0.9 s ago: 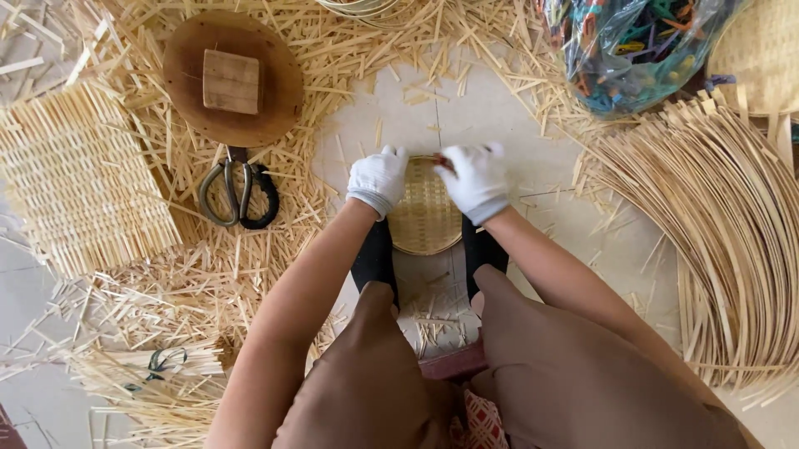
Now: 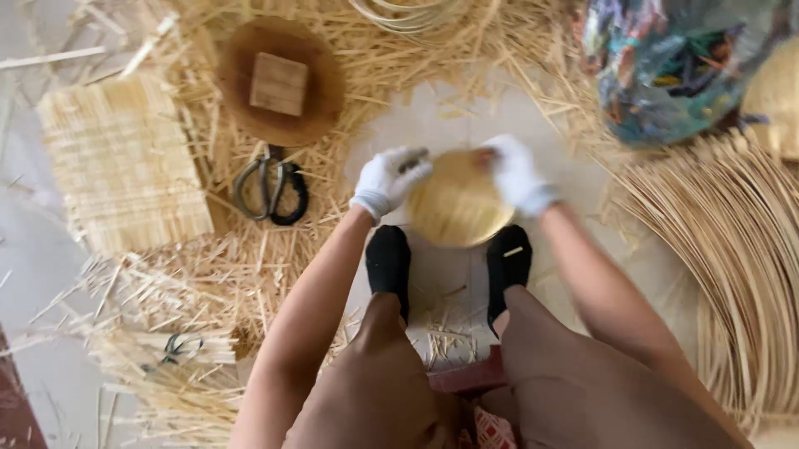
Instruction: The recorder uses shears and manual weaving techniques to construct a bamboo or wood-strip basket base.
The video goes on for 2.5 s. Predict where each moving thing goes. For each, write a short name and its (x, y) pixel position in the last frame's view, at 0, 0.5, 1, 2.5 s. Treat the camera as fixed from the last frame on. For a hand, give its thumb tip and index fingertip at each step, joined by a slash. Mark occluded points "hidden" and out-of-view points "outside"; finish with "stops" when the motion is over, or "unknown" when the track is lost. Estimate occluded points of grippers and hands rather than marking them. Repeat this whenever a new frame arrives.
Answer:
round woven bamboo tray: (459, 197) hidden hidden (796, 78)
square woven bamboo mat: (125, 165) (132, 163) (79, 166) (432, 191)
round wooden mold with block handle: (281, 81) (281, 81) (281, 81) (232, 86)
left hand: (428, 169)/(425, 152) (157, 217)/(133, 216) (53, 233)/(37, 229) (238, 103)/(175, 93)

